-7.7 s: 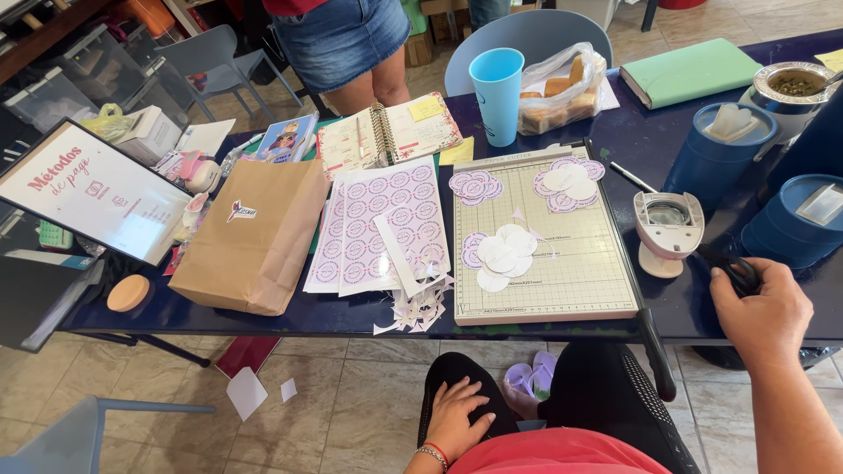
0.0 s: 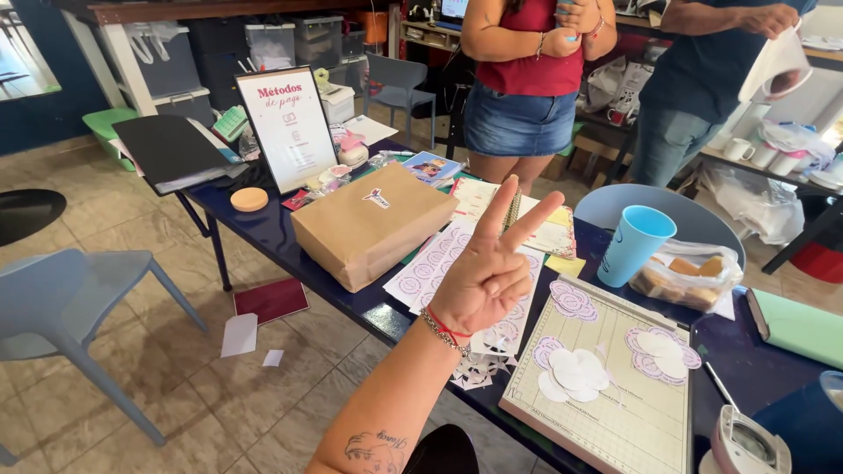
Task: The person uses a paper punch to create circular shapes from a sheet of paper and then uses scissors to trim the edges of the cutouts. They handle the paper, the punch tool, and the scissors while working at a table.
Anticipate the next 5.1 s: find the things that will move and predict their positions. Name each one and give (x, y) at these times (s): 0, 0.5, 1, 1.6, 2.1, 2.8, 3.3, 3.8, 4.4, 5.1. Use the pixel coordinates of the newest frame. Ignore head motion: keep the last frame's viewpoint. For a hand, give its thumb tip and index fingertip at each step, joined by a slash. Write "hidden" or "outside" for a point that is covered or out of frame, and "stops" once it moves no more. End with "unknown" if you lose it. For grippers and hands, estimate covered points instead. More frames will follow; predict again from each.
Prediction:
black-handled scissors: hidden hidden outside outside outside (540, 448) outside outside outside outside
round purple paper cutout: hidden hidden hidden (562, 358) (576, 343) (535, 376) (586, 469) (536, 375) (542, 406) (539, 402)
left hand: (519, 266)/(509, 179) (534, 262)/(547, 162) (589, 301)/(596, 246) (566, 397)/(562, 363) (571, 344)/(572, 343) (529, 381)/(534, 342) (580, 473)/(594, 438) (543, 381)/(548, 369) (545, 430)/(550, 398) (542, 420)/(547, 396)

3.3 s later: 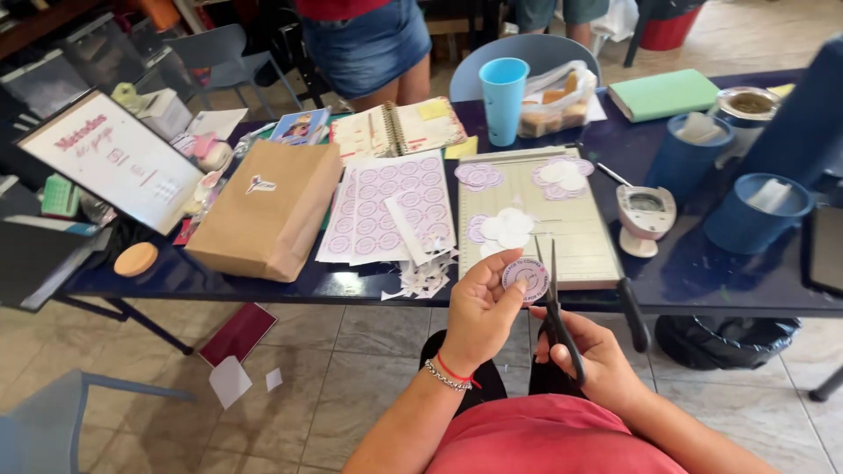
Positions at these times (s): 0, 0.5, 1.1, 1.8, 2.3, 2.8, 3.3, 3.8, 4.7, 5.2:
black-handled scissors: (553, 313) (592, 284) (665, 106) (691, 46) outside outside (540, 338) (550, 314) (579, 332) (578, 327)
round purple paper cutout: (526, 279) (468, 240) (488, 261) (483, 260) (483, 266) (481, 258) (472, 246) (494, 279) (549, 302) (549, 303)
left hand: (523, 284)/(522, 255) (475, 241)/(474, 230) (498, 277)/(491, 252) (491, 271)/(488, 252) (491, 278)/(486, 257) (489, 270)/(484, 253) (481, 258)/(480, 244) (506, 285)/(503, 276) (558, 317)/(553, 293) (556, 318)/(551, 295)
right hand: (554, 348)/(534, 311) (599, 306)/(573, 285) (650, 130)/(639, 101) (685, 69)/(671, 45) outside outside (542, 375)/(518, 345) (541, 345)/(536, 311) (572, 380)/(561, 331) (572, 374)/(563, 329)

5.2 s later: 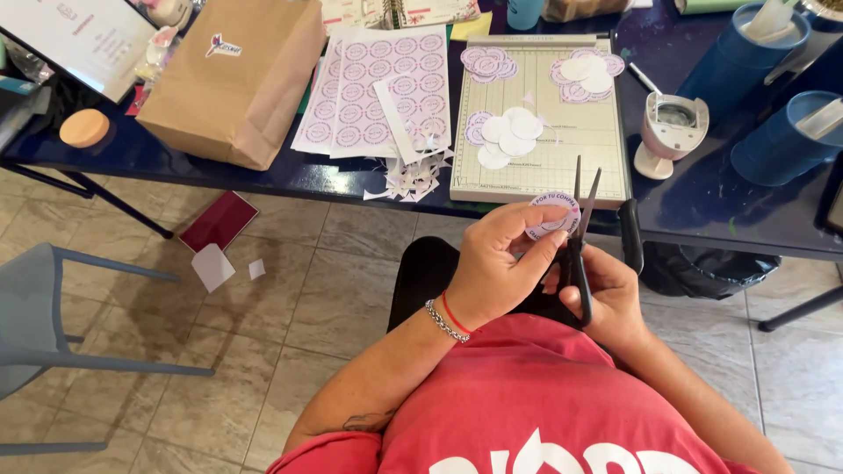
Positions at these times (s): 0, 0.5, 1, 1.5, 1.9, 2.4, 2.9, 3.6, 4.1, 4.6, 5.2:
black-handled scissors: (576, 245) (578, 248) (577, 250) (573, 255) (572, 253) (568, 256) (574, 261) (574, 260) (576, 259) (619, 255) (710, 172)
round purple paper cutout: (553, 216) (556, 220) (564, 221) (561, 225) (560, 228) (555, 230) (560, 236) (560, 236) (557, 238) (544, 229) (497, 90)
left hand: (558, 233)/(558, 207) (562, 239)/(560, 213) (568, 238)/(565, 214) (563, 242)/(562, 218) (561, 246)/(567, 227) (555, 247)/(554, 225) (562, 254)/(565, 230) (562, 254)/(567, 231) (560, 257)/(569, 233) (548, 246)/(555, 217) (496, 98)/(496, 72)
right hand: (560, 291)/(559, 245) (559, 296)/(557, 253) (558, 294)/(559, 255) (558, 298)/(557, 260) (565, 303)/(559, 253) (557, 300)/(556, 266) (563, 306)/(561, 265) (561, 307)/(564, 266) (563, 308)/(565, 266) (599, 285)/(600, 232) (674, 190)/(706, 161)

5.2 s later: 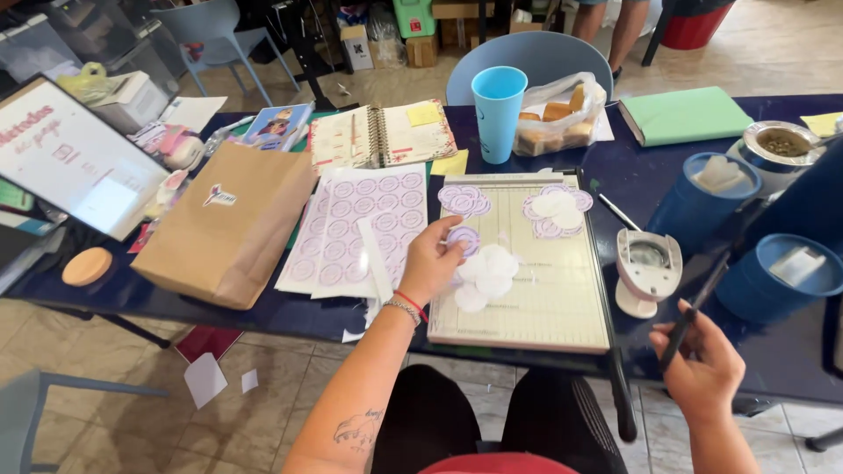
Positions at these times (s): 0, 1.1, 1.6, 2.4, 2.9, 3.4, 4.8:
black-handled scissors: (690, 316) (678, 320) (661, 323) (671, 319) (670, 370) (628, 330) (628, 352)
round purple paper cutout: (462, 241) (505, 211) (496, 211) stops
black smartphone: outside outside outside outside outside outside (739, 363)
left hand: (464, 245)/(463, 219) (504, 208)/(505, 187) (405, 206)/(450, 188) (439, 264)/(502, 236) (418, 262)/(478, 237) (398, 264)/(464, 238) (591, 409)/(620, 391)
right hand: (656, 333)/(685, 304) (648, 346)/(678, 315) (629, 338)/(661, 311) (631, 333)/(670, 316) (653, 402)/(678, 387) (627, 360)/(628, 333) (699, 415)/(832, 395)

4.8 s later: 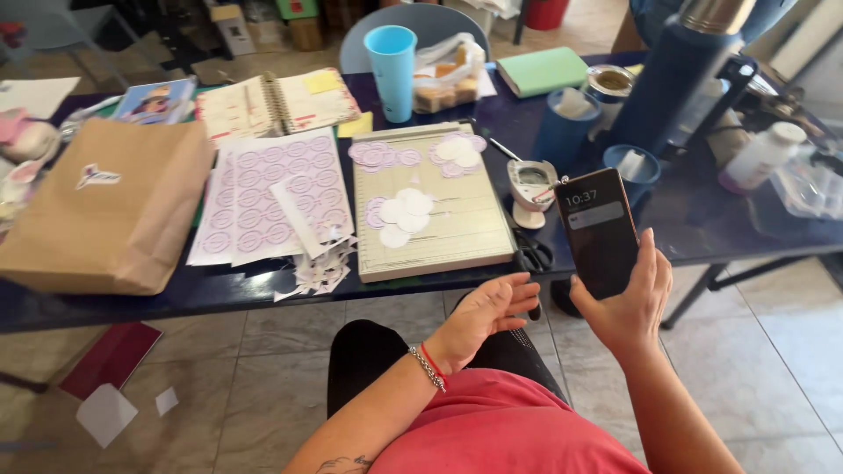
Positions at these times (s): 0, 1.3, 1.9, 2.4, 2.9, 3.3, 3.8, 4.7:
black-handled scissors: (529, 248) (529, 248) (529, 248) (526, 250) (564, 279) (528, 339) (500, 350) (502, 347)
round purple paper cutout: hidden hidden hidden (389, 202) (401, 250) (448, 306) (470, 335) (474, 334)
black smartphone: (599, 234) (726, 227) (689, 228) stops
left hand: (506, 286)/(525, 274) (426, 260)/(433, 253) (427, 220)/(422, 223) (377, 199)/(386, 191) (402, 256)/(395, 247) (453, 308)/(452, 299) (477, 340)/(479, 319) (479, 338)/(481, 319)
right hand: (579, 279)/(650, 233) (684, 251)/(740, 253) unknown

